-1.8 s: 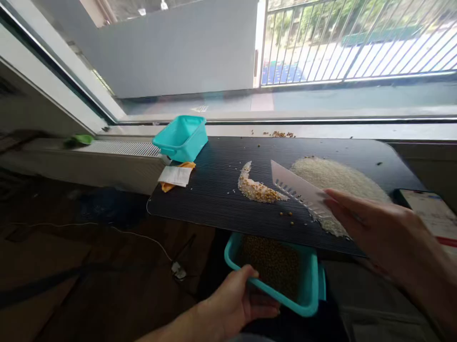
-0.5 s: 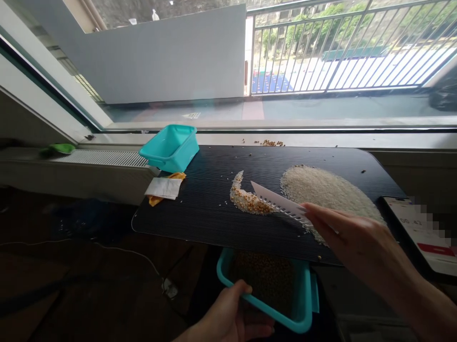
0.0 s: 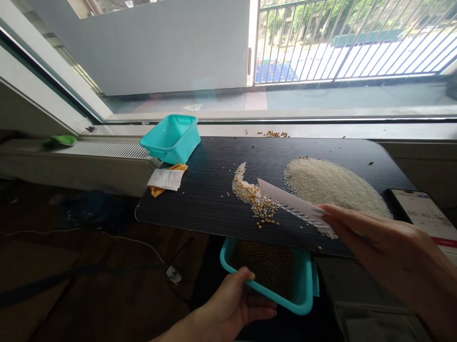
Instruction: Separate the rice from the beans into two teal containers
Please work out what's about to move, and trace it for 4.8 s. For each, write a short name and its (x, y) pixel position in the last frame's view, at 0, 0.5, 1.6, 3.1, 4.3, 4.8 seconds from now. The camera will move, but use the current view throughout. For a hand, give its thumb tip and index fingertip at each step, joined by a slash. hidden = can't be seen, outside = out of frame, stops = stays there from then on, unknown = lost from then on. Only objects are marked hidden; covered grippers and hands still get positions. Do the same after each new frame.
white slotted plastic scraper: (294, 207) (335, 231) (334, 231) (281, 213) (261, 211) (226, 212)
teal container with beans: (268, 272) (287, 279) (286, 280) (255, 270) (251, 267) (244, 267)
left hand: (251, 272)/(261, 277) (269, 279)/(280, 284) (268, 278)/(279, 285) (242, 274)/(252, 279) (239, 272)/(246, 274) (231, 273)/(236, 274)
right hand: (339, 224)/(318, 210) (382, 264)/(364, 237) (374, 260)/(361, 235) (318, 229)/(305, 215) (290, 221)/(281, 213) (268, 222)/(256, 214)

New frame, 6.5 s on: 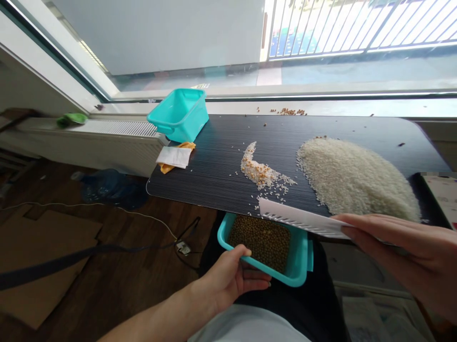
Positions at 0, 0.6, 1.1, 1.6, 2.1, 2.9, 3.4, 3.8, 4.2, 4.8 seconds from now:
white slotted plastic scraper: (301, 219) (317, 197) (300, 159) (283, 177) (277, 184) (273, 200) (266, 207) (264, 212) (280, 202) (307, 198)
teal container with beans: (264, 246) (264, 246) (264, 245) (258, 243) (259, 243) (257, 243) (256, 243) (255, 242) (256, 243) (259, 244)
left hand: (250, 250)/(258, 254) (251, 249)/(259, 254) (249, 248)/(258, 252) (245, 245)/(252, 247) (245, 246)/(252, 249) (244, 245)/(251, 249) (243, 246)/(251, 249) (242, 247)/(249, 248) (242, 247)/(250, 250) (246, 247)/(253, 249)
right hand: (356, 239)/(337, 222) (342, 204)/(341, 196) (323, 161)/(318, 158) (316, 183)/(304, 176) (314, 196)/(299, 185) (313, 212)/(297, 200) (306, 220)/(289, 207) (306, 223)/(288, 210) (319, 216)/(306, 204) (331, 201)/(328, 194)

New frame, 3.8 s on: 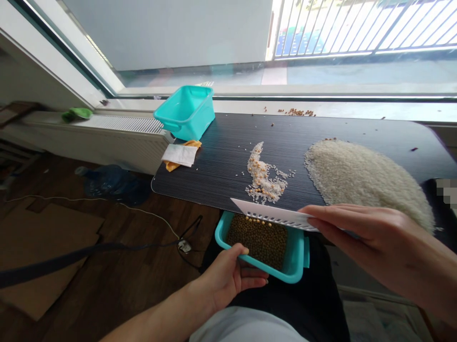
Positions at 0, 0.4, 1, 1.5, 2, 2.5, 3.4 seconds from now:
white slotted plastic scraper: (274, 215) (291, 205) (317, 201) (322, 189) (314, 187) (295, 183) (213, 193)
teal container with beans: (261, 244) (261, 245) (265, 246) (266, 245) (265, 245) (237, 236) (228, 232)
small pile of mixed rice and beans: (262, 178) (262, 178) (262, 175) (264, 173) (263, 173) (254, 173) (247, 177)
left hand: (248, 248)/(254, 250) (248, 249)/(256, 252) (251, 248)/(259, 251) (253, 247)/(260, 249) (251, 248)/(259, 251) (227, 243)/(233, 244) (217, 239)/(220, 240)
right hand: (320, 228)/(301, 214) (334, 221)/(319, 208) (344, 205)/(339, 198) (356, 193)/(344, 187) (344, 191)/(335, 185) (320, 189)/(316, 184) (243, 179)/(232, 181)

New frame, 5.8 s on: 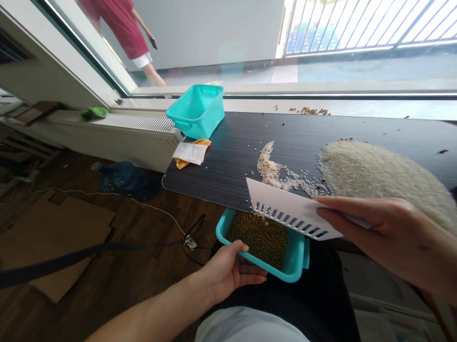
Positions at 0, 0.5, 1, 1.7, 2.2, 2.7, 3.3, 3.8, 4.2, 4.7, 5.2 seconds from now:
white slotted plastic scraper: (290, 209) (302, 207) (386, 188) (377, 195) (369, 195) (366, 197) (326, 223) (301, 210) (348, 186) (332, 192) (326, 198)
teal container with beans: (261, 243) (262, 243) (280, 254) (280, 252) (282, 250) (281, 252) (277, 250) (272, 248) (276, 248) (273, 245) (272, 247)
left hand: (247, 246)/(254, 249) (249, 245)/(254, 250) (263, 254)/(270, 259) (266, 253)/(273, 257) (266, 251)/(273, 257) (266, 251)/(274, 256) (261, 250)/(269, 254) (258, 249)/(265, 252) (262, 248)/(267, 253) (259, 247)/(265, 251) (258, 248)/(265, 252)
right hand: (325, 214)/(316, 207) (346, 220)/(338, 207) (431, 188)/(426, 181) (424, 201)/(410, 194) (423, 204)/(405, 195) (422, 210)/(400, 198) (379, 237)/(357, 221) (323, 213)/(316, 208) (383, 191)/(377, 186) (371, 192)/(357, 190) (364, 203)/(351, 198)

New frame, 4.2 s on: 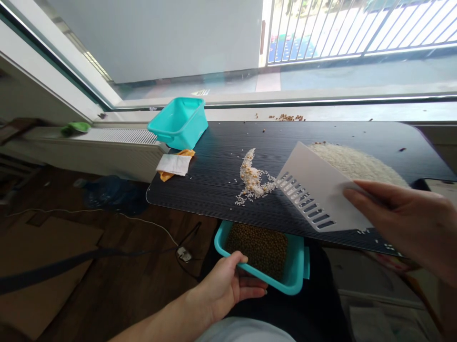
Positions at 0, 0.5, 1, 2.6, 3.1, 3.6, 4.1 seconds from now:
white slotted plastic scraper: (318, 189) (303, 196) (298, 202) (297, 199) (268, 185) (268, 190) (263, 195)
teal container with beans: (261, 255) (257, 252) (257, 254) (250, 250) (245, 249) stops
small pile of mixed rice and beans: (252, 179) (251, 179) (248, 179) (248, 175) (239, 178) (238, 184) (239, 171)
left hand: (247, 256)/(253, 261) (244, 255)/(251, 259) (243, 256)/(250, 260) (235, 255)/(244, 259) (233, 254)/(241, 258) stops
right hand: (345, 192)/(343, 187) (332, 195)/(324, 192) (327, 206)/(320, 200) (319, 200)/(320, 194) (294, 187)/(288, 180) (294, 193)/(289, 185) (291, 197)/(286, 193)

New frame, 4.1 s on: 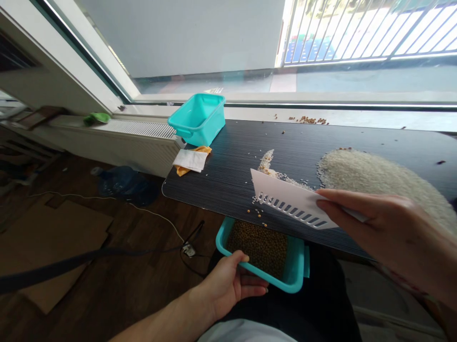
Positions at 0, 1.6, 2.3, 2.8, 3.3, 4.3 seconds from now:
white slotted plastic scraper: (290, 199) (322, 199) (316, 188) (305, 175) (282, 186) (260, 202)
teal container with beans: (261, 252) (265, 254) (265, 253) (262, 253) (256, 249) (248, 245)
small pile of mixed rice and beans: (267, 168) (267, 168) (274, 174) (269, 175) (264, 184) (265, 175)
left hand: (247, 254)/(253, 259) (252, 258)/(259, 262) (253, 257)/(259, 260) (248, 256)/(255, 260) (244, 254)/(251, 257) (236, 250)/(240, 251)
right hand: (325, 205)/(315, 200) (347, 204)/(344, 198) (345, 186)/(333, 179) (333, 178)/(323, 173) (312, 187)/(303, 182) (287, 207)/(276, 200)

